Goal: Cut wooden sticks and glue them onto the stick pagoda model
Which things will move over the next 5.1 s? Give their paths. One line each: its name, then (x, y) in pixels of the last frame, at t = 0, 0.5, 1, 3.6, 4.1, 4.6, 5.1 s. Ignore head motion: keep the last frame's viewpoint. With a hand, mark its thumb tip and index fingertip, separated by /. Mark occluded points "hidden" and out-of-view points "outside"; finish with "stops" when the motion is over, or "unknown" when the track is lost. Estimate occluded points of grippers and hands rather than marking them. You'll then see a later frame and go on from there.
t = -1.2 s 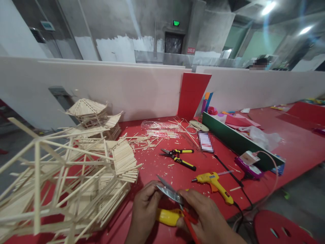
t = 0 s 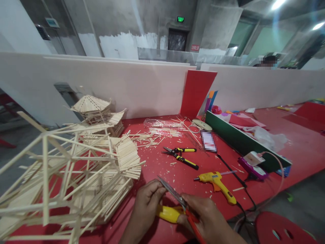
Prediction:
scissors with red and yellow handles: (184, 205) (168, 177) stops
yellow hot glue gun: (216, 181) (216, 181) (216, 181) hidden (154, 160) stops
large unfinished stick pagoda model: (72, 180) (72, 180) (72, 180) (61, 199) (39, 213) (42, 211) (42, 210)
short wooden stick piece: (162, 188) (152, 200) hidden hidden hidden hidden hidden
left hand: (165, 186)/(165, 200) (154, 201)/(158, 203) (148, 217)/(148, 203) (130, 188)/(125, 189) (125, 198)/(125, 194) (124, 195)/(122, 191) (124, 196)/(122, 192)
right hand: (179, 217)/(182, 214) (172, 190)/(166, 183) (153, 203)/(150, 207) unknown

